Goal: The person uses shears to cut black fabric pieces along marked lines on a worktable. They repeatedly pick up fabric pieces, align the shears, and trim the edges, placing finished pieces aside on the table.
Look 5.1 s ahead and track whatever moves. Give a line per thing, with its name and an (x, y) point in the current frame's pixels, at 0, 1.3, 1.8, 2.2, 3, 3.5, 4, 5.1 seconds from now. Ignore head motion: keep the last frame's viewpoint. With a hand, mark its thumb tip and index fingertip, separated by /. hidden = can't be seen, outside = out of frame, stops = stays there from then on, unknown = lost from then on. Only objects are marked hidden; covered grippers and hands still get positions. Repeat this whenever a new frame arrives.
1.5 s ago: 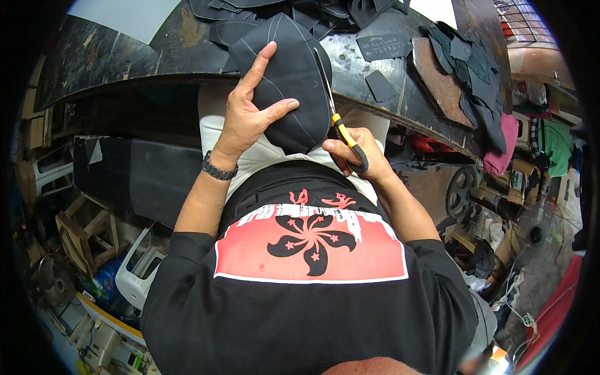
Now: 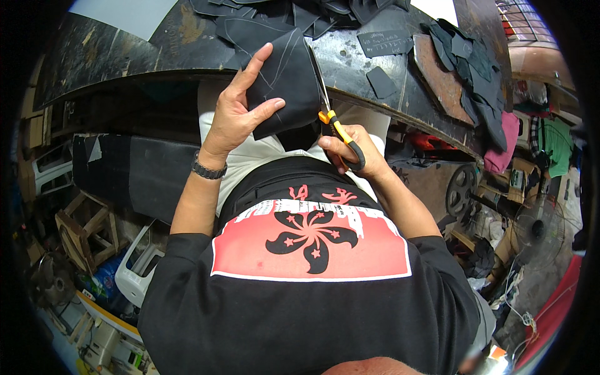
yellow and black shears: (329, 114) (338, 101) (380, 42) (380, 38) (387, 49) (404, 56) (396, 57) (291, 101)
black fabric piece with marked lines: (281, 75) (267, 71) (283, 51) (296, 61) (276, 49) (310, 40) (286, 26) (246, 32)
left hand: (283, 104)/(271, 51) (263, 84)/(254, 40) (292, 59)/outside (291, 74)/outside (327, 136)/(295, 57) (315, 56)/(315, 31) (318, 71)/(291, 26) (257, 57)/(235, 24)
right hand: (317, 139)/(331, 153) (333, 126)/(325, 142) (351, 52)/(341, 56) (357, 46)/(347, 50) (350, 53)/(347, 54) (358, 59)/(358, 51) (357, 55)/(352, 56) (287, 131)/(299, 137)

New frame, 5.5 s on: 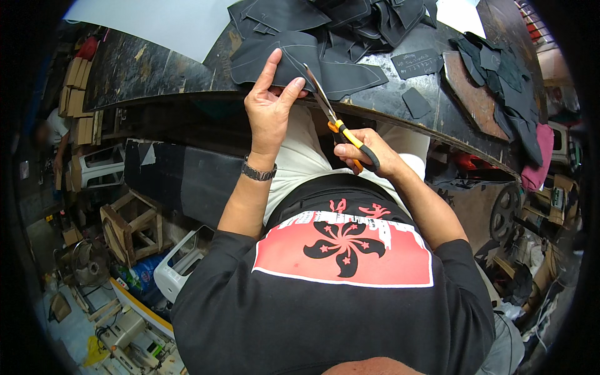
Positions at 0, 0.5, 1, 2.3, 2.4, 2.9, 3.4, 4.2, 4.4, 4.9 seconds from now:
yellow and black shears: (335, 123) (336, 128) (337, 129) (330, 113) (330, 114) (335, 110) (334, 109) (337, 112) (347, 109) (426, 77)
black fabric piece with marked lines: (291, 59) (291, 59) (290, 61) (288, 67) (288, 67) (286, 67) (285, 69) (296, 68) (312, 58) (398, 6)
left hand: (302, 81)/(281, 51) (303, 83)/(282, 51) (303, 84)/(282, 51) (307, 86)/(277, 50) (305, 86)/(275, 50) (295, 84)/(269, 50) (293, 86)/(266, 51) (307, 87)/(278, 52) (324, 79)/(296, 40) (420, 41)/outside
right hand: (331, 148)/(345, 157) (333, 154)/(346, 162) (333, 156)/(350, 165) (326, 139)/(341, 150) (325, 142)/(343, 152) (324, 131)/(337, 143) (327, 136)/(347, 146) (316, 121)/(330, 135) (324, 121)/(335, 131) (410, 60)/(399, 77)

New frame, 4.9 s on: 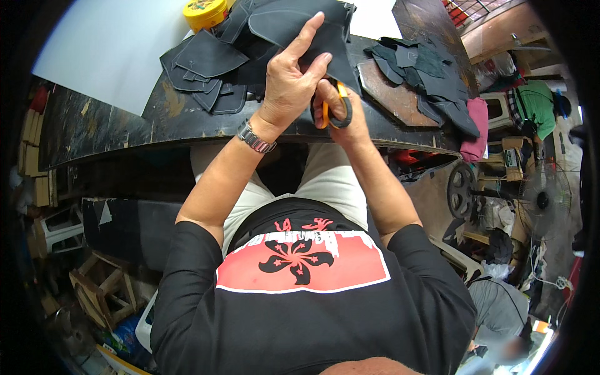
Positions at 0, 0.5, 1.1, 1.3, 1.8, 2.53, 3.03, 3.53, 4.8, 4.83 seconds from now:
yellow and black shears: (339, 92) (330, 89) (302, 141) (300, 146) (301, 155) (291, 147) (291, 155) (291, 147) (292, 139) (292, 138)
black fabric piece with marked lines: (305, 33) (295, 55) (258, 109) (255, 111) (253, 112) (254, 120) (253, 124) (257, 128) stops
left hand: (329, 60)/(319, 20) (305, 64)/(301, 45) (274, 118)/(264, 83) (273, 121)/(262, 84) (267, 122)/(255, 84) (275, 138)/(254, 91) (276, 138)/(251, 92) (262, 123)/(247, 89) (270, 134)/(254, 93) (270, 133)/(254, 92)
right hand: (322, 80)/(316, 98) (317, 104)/(312, 121) (302, 170)/(306, 172) (302, 174)/(303, 176) (303, 178)/(313, 186) (292, 169)/(302, 181) (286, 177)/(297, 190) (284, 168)/(292, 182) (285, 161)/(301, 173) (286, 160)/(303, 172)

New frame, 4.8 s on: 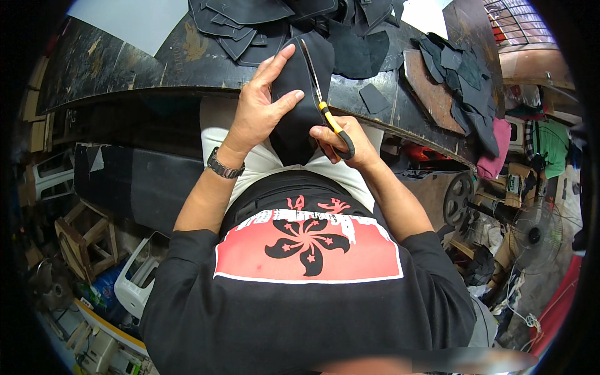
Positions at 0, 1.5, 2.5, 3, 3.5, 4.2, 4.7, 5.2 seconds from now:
yellow and black shears: (322, 105) (337, 79) (420, 61) stops
black fabric piece with marked lines: (298, 89) (230, 3) stops
black fabric piece with curved outline: (360, 53) (360, 53) (360, 53) (360, 53) (360, 53) (363, 57) (328, 52) (355, 81)
dark fabric offcut strip: hidden (311, 61) (285, 38) (290, 53) (294, 91) stops
left hand: (302, 94)/(294, 47) outside (273, 7)/(273, 1) (289, 31)/(286, 7) (321, 63)/(328, 44) (339, 83)/(343, 78) (290, 50)/(292, 32) (319, 89)/(337, 60)
right hand: (311, 126)/(324, 142) (332, 101)/(332, 118) (394, 60)/(395, 66) (387, 62)/(391, 67) (388, 62)/(391, 64) stops

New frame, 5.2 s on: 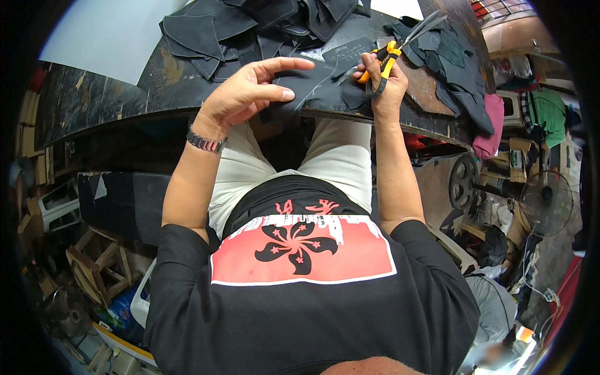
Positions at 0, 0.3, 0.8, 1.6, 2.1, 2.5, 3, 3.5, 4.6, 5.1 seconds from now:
yellow and black shears: (393, 52) (393, 52) (297, 114) (285, 113) (291, 120) (293, 112) (299, 122) (301, 124) (302, 128) (298, 138)
black fabric piece with curved outline: (314, 84) (280, 43) (199, 63) (198, 76) (197, 77) (205, 81) (208, 84) (217, 84) (213, 89) (222, 94)
left hand: (291, 97)/(307, 65) (264, 74)/(251, 16) (248, 70)/(211, 35) (253, 77)/(210, 45) (251, 78)/(210, 42) (265, 87)/(224, 43) (265, 95)/(232, 45) (273, 102)/(244, 51) (260, 94)/(246, 64) (259, 98)/(236, 61)
right hand: (365, 56)/(368, 56) (364, 58)/(368, 59) (293, 152)/(300, 143) (275, 140)/(288, 145) (283, 149)/(299, 154) (285, 139)/(297, 144) (293, 148)/(307, 154) (294, 152)/(309, 158) (295, 154)/(310, 163) (298, 162)/(311, 170)

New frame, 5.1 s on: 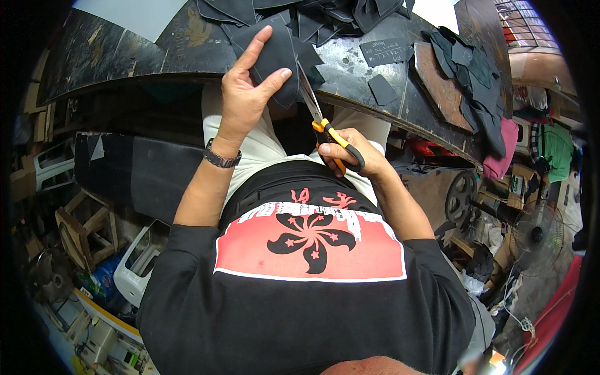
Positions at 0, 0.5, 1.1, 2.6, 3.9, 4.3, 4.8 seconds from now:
yellow and black shears: (321, 124) (318, 129) (322, 109) (325, 112) (320, 103) (321, 110) (325, 99)
black fabric piece with curved outline: (272, 58) (269, 59) (290, 79) (288, 79) (291, 93) (289, 93) (295, 98)
left hand: (289, 75)/(272, 33) (286, 75)/(262, 36) (308, 97)/(289, 53) (286, 90)/(287, 70) (290, 98)/(290, 56) (288, 97)/(289, 54) (298, 107)/(300, 64)
right hand: (317, 148)/(328, 159) (312, 154)/(319, 158) (312, 130)/(314, 143) (318, 134)/(327, 147) (309, 125)/(320, 141) (309, 135)/(326, 148) (312, 123)/(326, 136)

